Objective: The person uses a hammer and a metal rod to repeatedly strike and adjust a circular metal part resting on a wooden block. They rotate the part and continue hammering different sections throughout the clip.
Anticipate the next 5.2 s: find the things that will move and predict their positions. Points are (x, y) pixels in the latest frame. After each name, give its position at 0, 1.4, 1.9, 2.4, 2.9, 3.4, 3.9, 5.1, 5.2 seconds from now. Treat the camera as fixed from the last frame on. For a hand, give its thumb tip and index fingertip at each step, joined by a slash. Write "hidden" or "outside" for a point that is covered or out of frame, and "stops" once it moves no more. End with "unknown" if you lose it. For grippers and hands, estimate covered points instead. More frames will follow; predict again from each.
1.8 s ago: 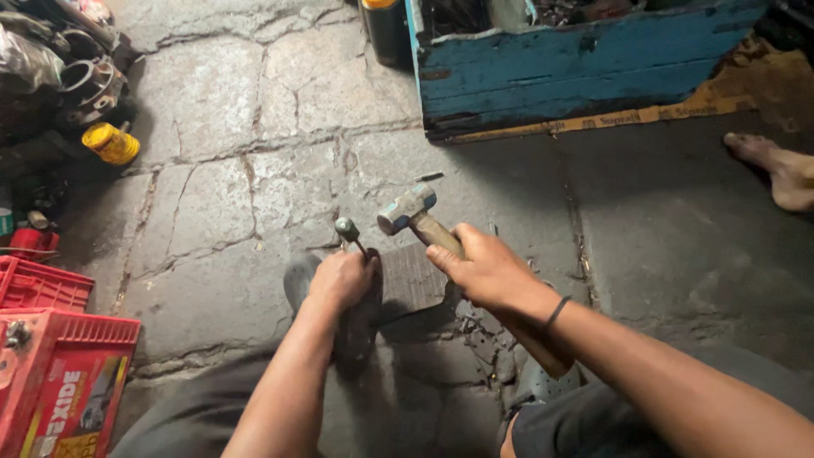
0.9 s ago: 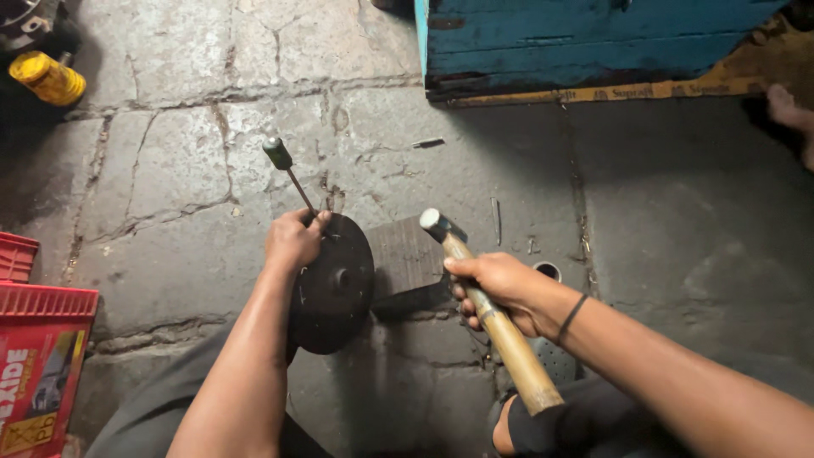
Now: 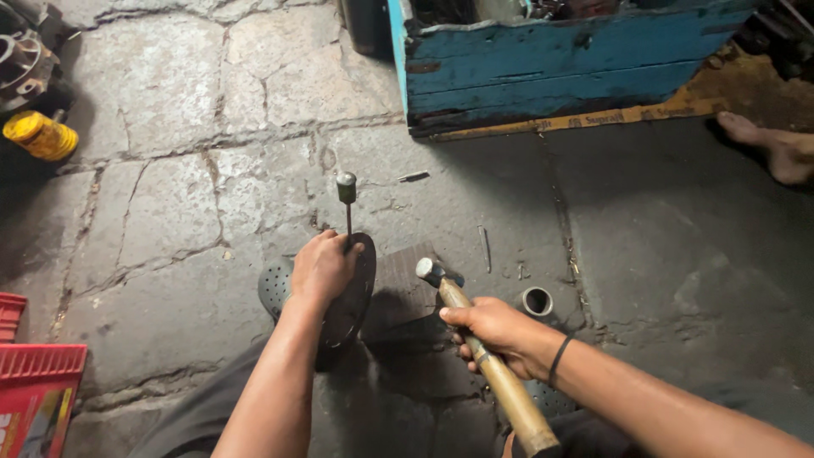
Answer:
wooden-handled hammer: (481, 350) (419, 382) (424, 400) (424, 400) (424, 400) (434, 410) (446, 328) (403, 247) (412, 230)
green-handled screwdriver: (348, 214) (324, 247) (328, 246) (331, 246) (335, 245) (311, 253) (315, 240) (360, 236) (364, 236)
dark circular metal plate: (348, 299) (344, 293) (338, 313) (338, 306) (339, 302) (330, 300) (336, 300) (349, 299) (348, 308)
left hand: (360, 247)/(349, 247) (348, 240)/(344, 233) (328, 243)/(334, 243) (347, 256)/(338, 230) (336, 248)/(340, 244) (327, 248)/(329, 238) (331, 240)/(330, 232) (352, 241)/(348, 245) (354, 240)/(351, 246)
right hand: (441, 310)/(452, 324) (407, 355)/(424, 337) (304, 271)/(297, 249) (346, 240)/(332, 230) (420, 290)/(420, 301) (427, 425)/(444, 406) (431, 328)/(449, 318) (408, 268)/(425, 238) (418, 255)/(439, 221)

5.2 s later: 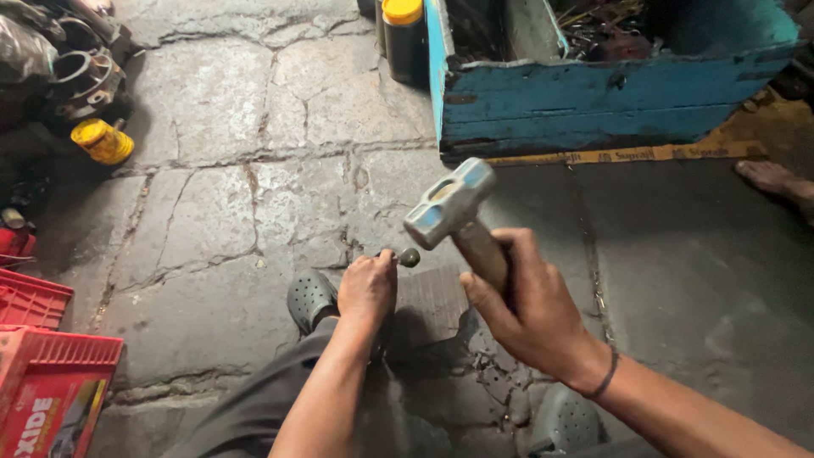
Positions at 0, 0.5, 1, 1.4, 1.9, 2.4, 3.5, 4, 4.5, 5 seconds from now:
wooden-handled hammer: (493, 265) (502, 279) (446, 437) (434, 435) stops
green-handled screwdriver: (399, 260) (386, 252) (359, 265) (373, 271) (397, 289) (523, 215) (473, 260) (461, 259) (461, 254) (453, 252)
dark circular metal plate: (379, 328) (384, 311) (375, 326) (377, 329) (383, 327) (368, 344) (382, 317) (412, 299) (411, 295) (415, 292)
left hand: (390, 263)/(387, 268) (392, 260)/(383, 269) (380, 267)/(380, 262) (384, 270)/(377, 276) (388, 291)/(386, 265) (361, 286)/(348, 291) (389, 291)/(361, 286) (412, 301)/(397, 296) stops
right hand: (467, 284)/(488, 253) (477, 283)/(494, 270) (429, 449)/(447, 414) (463, 317)/(476, 267) (410, 307)/(398, 291) (535, 207)/(538, 204) (469, 236)/(479, 241) (473, 245)/(478, 242) (474, 236)/(479, 232) (464, 234)/(466, 236)

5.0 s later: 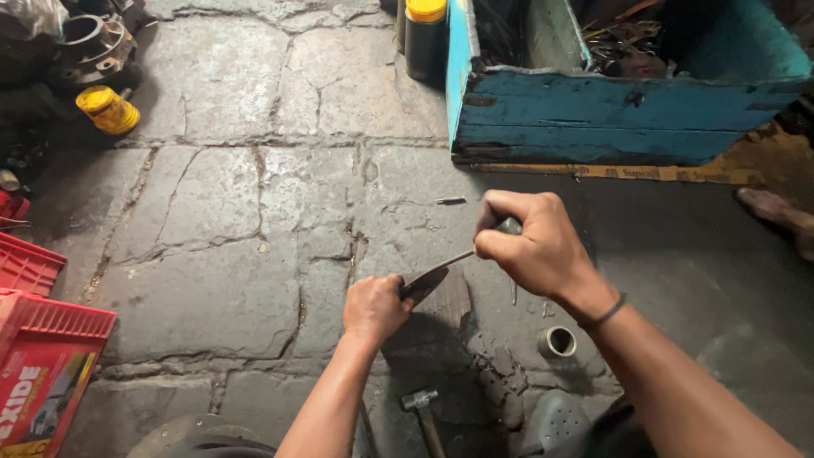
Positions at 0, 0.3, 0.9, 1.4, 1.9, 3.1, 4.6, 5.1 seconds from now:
wooden-handled hammer: (427, 426) (427, 426) (427, 426) (427, 426) (427, 426) (535, 214) (497, 180) (516, 190)
green-handled screwdriver: (468, 253) (438, 238) (433, 242) (446, 245) (380, 222) (391, 219) (409, 217) (407, 213)
dark circular metal plate: (415, 290) (409, 295) (400, 311) (402, 305) (405, 284) (410, 289) stops
left hand: (413, 299)/(399, 292) (421, 299)/(401, 297) (421, 309)/(408, 301) (412, 288)/(415, 281) (401, 271)/(396, 283) (407, 240)/(402, 263) (413, 243)/(407, 263) (415, 247)/(404, 273)
right hand: (482, 236)/(482, 238) (438, 200)/(440, 210) (420, 201)/(426, 203) (447, 210)/(450, 220) (395, 251)/(404, 220) (501, 223)/(531, 218) (473, 199)/(507, 189) (490, 209)/(511, 192)

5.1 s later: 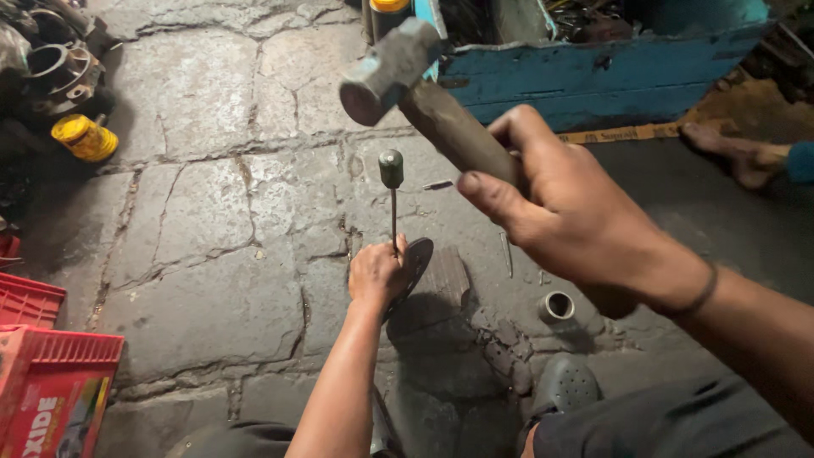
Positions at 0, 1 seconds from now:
wooden-handled hammer: (481, 155) (454, 426)
green-handled screwdriver: (393, 204) (373, 203)
dark circular metal plate: (404, 277) (389, 288)
left hand: (404, 236)/(398, 262) (364, 243)/(384, 244)
right hand: (464, 181)/(484, 163) (441, 427)/(463, 413)

